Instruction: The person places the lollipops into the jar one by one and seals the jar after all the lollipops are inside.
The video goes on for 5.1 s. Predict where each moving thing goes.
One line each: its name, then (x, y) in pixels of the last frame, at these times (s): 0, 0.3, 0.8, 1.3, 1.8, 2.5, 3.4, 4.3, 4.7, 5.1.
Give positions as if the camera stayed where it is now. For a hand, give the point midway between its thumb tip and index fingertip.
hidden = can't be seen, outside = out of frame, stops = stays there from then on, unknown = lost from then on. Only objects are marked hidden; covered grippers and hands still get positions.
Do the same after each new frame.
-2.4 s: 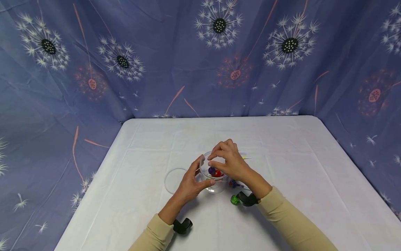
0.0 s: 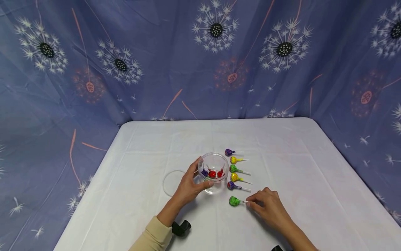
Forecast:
green lollipop: (235, 202) (236, 202) (238, 196) (236, 168) (219, 163) (212, 170) (211, 175) stops
right hand: (251, 204) (252, 203) (253, 194) (254, 166) (232, 159) (217, 164) (221, 160) (245, 178) (246, 187) (245, 190)

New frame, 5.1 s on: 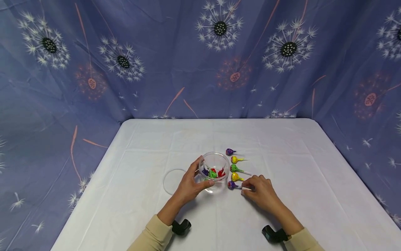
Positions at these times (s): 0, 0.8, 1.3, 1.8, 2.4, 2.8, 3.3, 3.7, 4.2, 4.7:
purple lollipop: (232, 185) (233, 186) (236, 179) (233, 165) (217, 164) (213, 171) (214, 181) (215, 189) stops
right hand: (246, 190) (247, 190) (251, 181) (248, 166) (229, 162) (221, 168) (215, 171) (226, 161) (240, 166) (246, 173)

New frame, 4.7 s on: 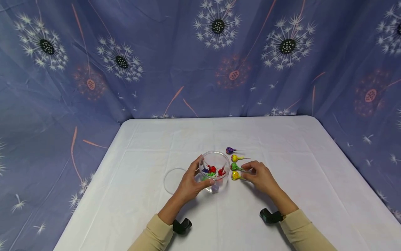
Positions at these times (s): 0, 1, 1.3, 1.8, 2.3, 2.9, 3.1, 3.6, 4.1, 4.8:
yellow lollipop: (236, 176) (236, 176) (236, 175) (237, 161) (230, 153) (214, 159) (214, 164) (213, 168) (216, 173) (216, 173)
right hand: (246, 172) (247, 180) (248, 178) (250, 166) (243, 157) (226, 159) (222, 161) (218, 165) (218, 160) (233, 149)

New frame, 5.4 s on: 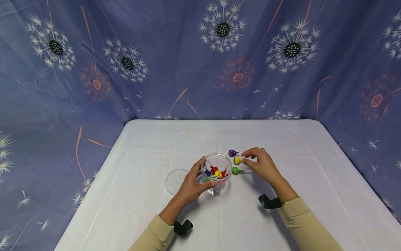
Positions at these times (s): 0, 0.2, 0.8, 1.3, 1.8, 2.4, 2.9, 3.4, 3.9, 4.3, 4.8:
green lollipop: (236, 170) (236, 170) (236, 170) (237, 170) (238, 169) (237, 155) (225, 156) (218, 165) (214, 176) stops
right hand: (246, 158) (248, 162) (249, 171) (250, 173) (251, 169) (249, 154) (236, 153) (222, 160) (217, 165) (223, 157) (237, 150)

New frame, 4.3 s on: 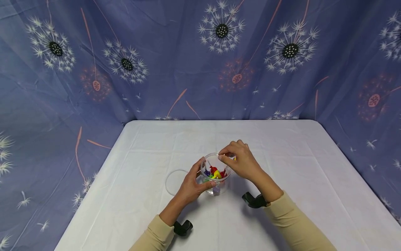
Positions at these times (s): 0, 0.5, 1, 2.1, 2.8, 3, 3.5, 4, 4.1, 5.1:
yellow lollipop: (237, 161) (237, 161) (237, 161) (237, 161) (237, 161) (238, 161) (239, 161) (238, 155) (237, 154) (217, 163)
right hand: (222, 158) (237, 150) (245, 151) (247, 161) (248, 162) (248, 162) (247, 158) (244, 152) (244, 152) (220, 159)

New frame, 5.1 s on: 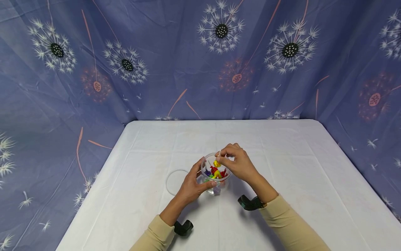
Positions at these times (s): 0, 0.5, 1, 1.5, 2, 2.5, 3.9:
yellow lollipop: (217, 163) (213, 169) stops
right hand: (220, 159) (216, 164) (222, 156) (239, 145) (246, 146) (245, 150) (246, 145)

